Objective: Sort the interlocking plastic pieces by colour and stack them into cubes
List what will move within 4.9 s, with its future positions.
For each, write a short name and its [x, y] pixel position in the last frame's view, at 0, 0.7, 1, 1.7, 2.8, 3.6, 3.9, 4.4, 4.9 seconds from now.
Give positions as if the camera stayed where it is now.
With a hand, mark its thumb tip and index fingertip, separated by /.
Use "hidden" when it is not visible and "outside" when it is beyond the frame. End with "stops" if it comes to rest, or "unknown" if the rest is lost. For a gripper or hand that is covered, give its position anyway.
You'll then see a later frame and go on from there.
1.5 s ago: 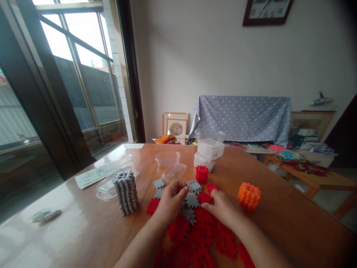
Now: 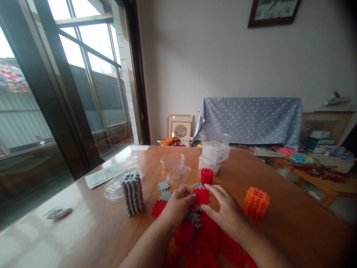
red interlocking square piece: [201, 196] [220, 190] [219, 193] [219, 192] [220, 191] [220, 191] [220, 191] [220, 191] hidden
red interlocking square piece: hidden hidden hidden hidden hidden hidden [198, 193] [201, 197] [221, 189]
left hand: [200, 196]/[196, 196] [195, 192]/[191, 192] [195, 192]/[192, 192] [195, 191]/[192, 192] [193, 207]/[198, 198] [206, 216]/[210, 217] [203, 199]/[203, 195] [206, 203]/[204, 193] [200, 193]/[196, 192]
right hand: [207, 204]/[205, 186] [222, 191]/[223, 188] [221, 195]/[221, 192] [223, 197]/[221, 194] [214, 201]/[208, 195] [220, 191]/[217, 189] [211, 200]/[208, 185] [203, 207]/[199, 189] [222, 191]/[222, 180]

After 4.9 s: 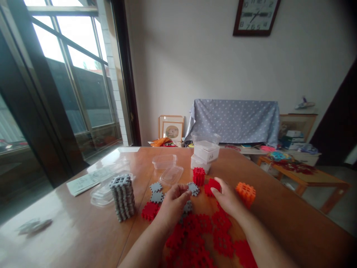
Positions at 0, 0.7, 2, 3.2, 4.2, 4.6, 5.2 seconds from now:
red interlocking square piece: [213, 187] [210, 189] [209, 190] [204, 198] stops
short stack of red pieces: [211, 191] [211, 191] [209, 193] [204, 202] stops
left hand: [193, 191]/[189, 191] [190, 191]/[188, 191] [188, 188]/[186, 190] [188, 203]/[191, 199] [184, 199]/[189, 193] [171, 193]/[175, 187] [178, 214]/[181, 206]
right hand: [213, 188]/[213, 178] [210, 193]/[208, 182] [211, 198]/[208, 182] [206, 208]/[201, 188] [209, 202]/[203, 185] [201, 212]/[195, 194] [208, 205]/[206, 209]

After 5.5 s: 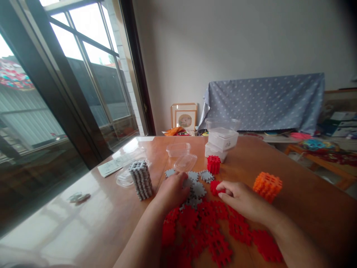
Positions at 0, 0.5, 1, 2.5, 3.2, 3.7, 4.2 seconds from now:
red interlocking square piece: [189, 218] [189, 218] [192, 215] [218, 183] [218, 185] [216, 186] [216, 186]
left hand: [186, 189]/[189, 182] [186, 182]/[187, 175] [193, 179]/[193, 175] [189, 169]/[189, 171] [187, 167]/[187, 171] [181, 182]/[183, 179] [178, 186]/[180, 184]
right hand: [220, 195]/[217, 195] [196, 230]/[185, 205] [198, 225]/[185, 211] [221, 188]/[219, 176] [220, 190]/[218, 180] [221, 185]/[218, 178] [220, 187]/[217, 186]

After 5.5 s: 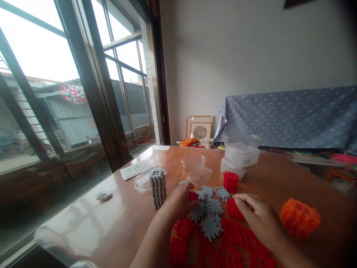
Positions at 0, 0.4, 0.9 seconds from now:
red interlocking square piece: [193, 197] [204, 190] [225, 196]
left hand: [195, 204]/[195, 191] [199, 178]/[205, 182] [216, 186]/[222, 198]
right hand: [238, 201]/[234, 201] [233, 206]/[228, 201] [233, 204]/[229, 209]

